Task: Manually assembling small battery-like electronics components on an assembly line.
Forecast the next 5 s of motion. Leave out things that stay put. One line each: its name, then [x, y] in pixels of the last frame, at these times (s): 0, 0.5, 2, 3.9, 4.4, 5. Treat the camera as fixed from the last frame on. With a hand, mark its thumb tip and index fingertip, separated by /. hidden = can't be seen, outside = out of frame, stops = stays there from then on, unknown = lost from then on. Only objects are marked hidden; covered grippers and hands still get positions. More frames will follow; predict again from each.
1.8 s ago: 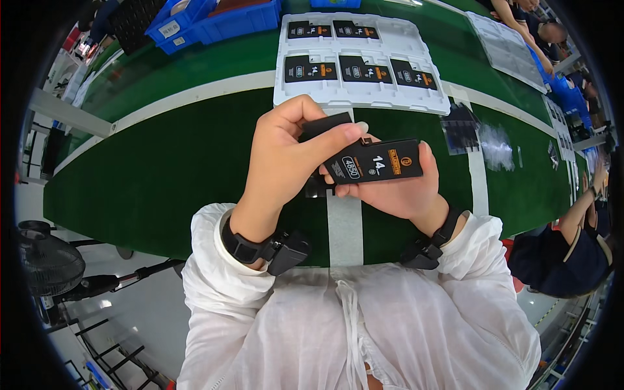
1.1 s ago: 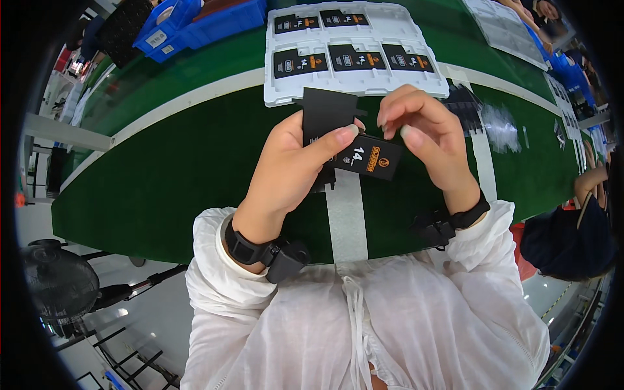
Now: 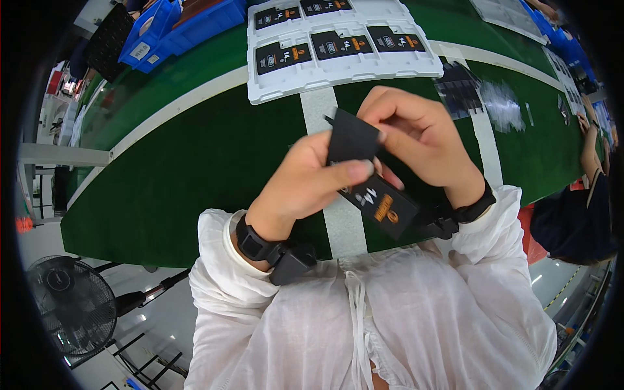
black L-shaped phone battery with black wrap: [363, 177] [361, 185] [358, 193] [334, 131] [331, 152] [334, 147]
left hand: [366, 168]/[376, 154] [358, 177]/[369, 152] [360, 195]/[371, 175] [332, 134]/[312, 89] [332, 145]/[282, 62] [321, 147]/[328, 90]
right hand: [373, 132]/[368, 135] [376, 184]/[374, 154] [369, 193]/[366, 159] [383, 116]/[371, 133] [361, 120]/[338, 135] [365, 117]/[355, 127]

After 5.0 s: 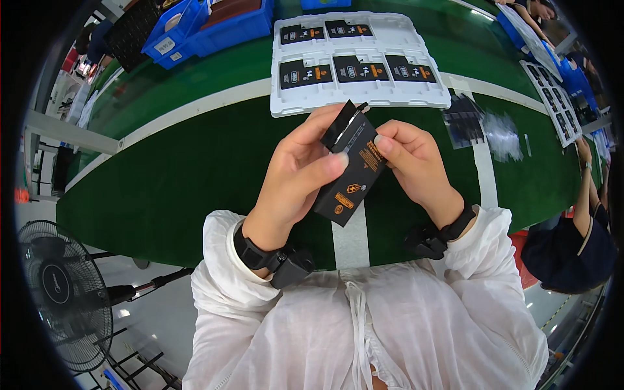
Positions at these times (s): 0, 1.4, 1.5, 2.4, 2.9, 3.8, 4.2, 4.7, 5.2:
black L-shaped phone battery with black wrap: [351, 164] [371, 179] [371, 180] [376, 176] [361, 168] [361, 157] [359, 156] [383, 204] [349, 158]
left hand: [344, 162]/[350, 111] [361, 249]/[386, 134] [361, 249]/[387, 135] [372, 233]/[383, 138] [351, 264]/[343, 93] [368, 204]/[361, 107] [375, 196]/[358, 105] [373, 207]/[353, 95] [334, 147]/[337, 121]
right hand: [380, 139]/[370, 147] [392, 151]/[401, 149] [392, 152]/[401, 149] [399, 148]/[399, 150] [387, 145]/[370, 156] [373, 145]/[365, 154] [372, 141]/[363, 150] [386, 170]/[359, 195] [382, 153]/[377, 143]

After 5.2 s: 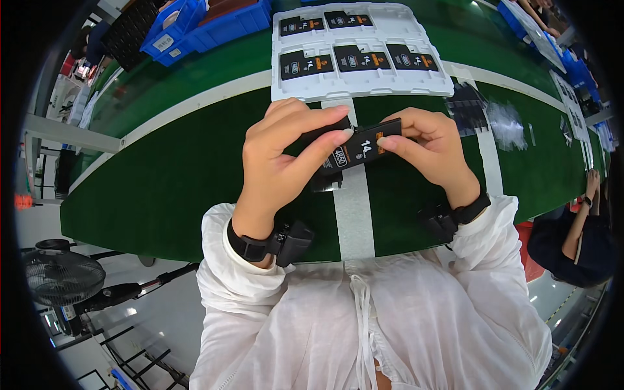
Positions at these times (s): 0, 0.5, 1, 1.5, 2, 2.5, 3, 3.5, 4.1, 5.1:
black L-shaped phone battery with black wrap: [351, 146] [323, 139] [318, 141] [379, 11] [392, 19] [387, 18] [401, 14] stops
left hand: [336, 136]/[338, 109] [330, 131]/[290, 67] [341, 122]/[362, 94] [319, 95]/[314, 85] [330, 105]/[327, 101] [331, 107]/[328, 104] [331, 110]/[330, 107] [341, 105]/[339, 103] [303, 93]/[279, 74] [282, 103]/[268, 85]
right hand: [385, 141]/[380, 131] [397, 125]/[394, 124] [392, 126]/[390, 122] [413, 12]/[410, 18] [414, 13]/[411, 18] [405, 23]/[415, 25] [393, 37]/[395, 37] [364, 39]/[366, 27] [393, 98]/[406, 74] [417, 84]/[430, 66]

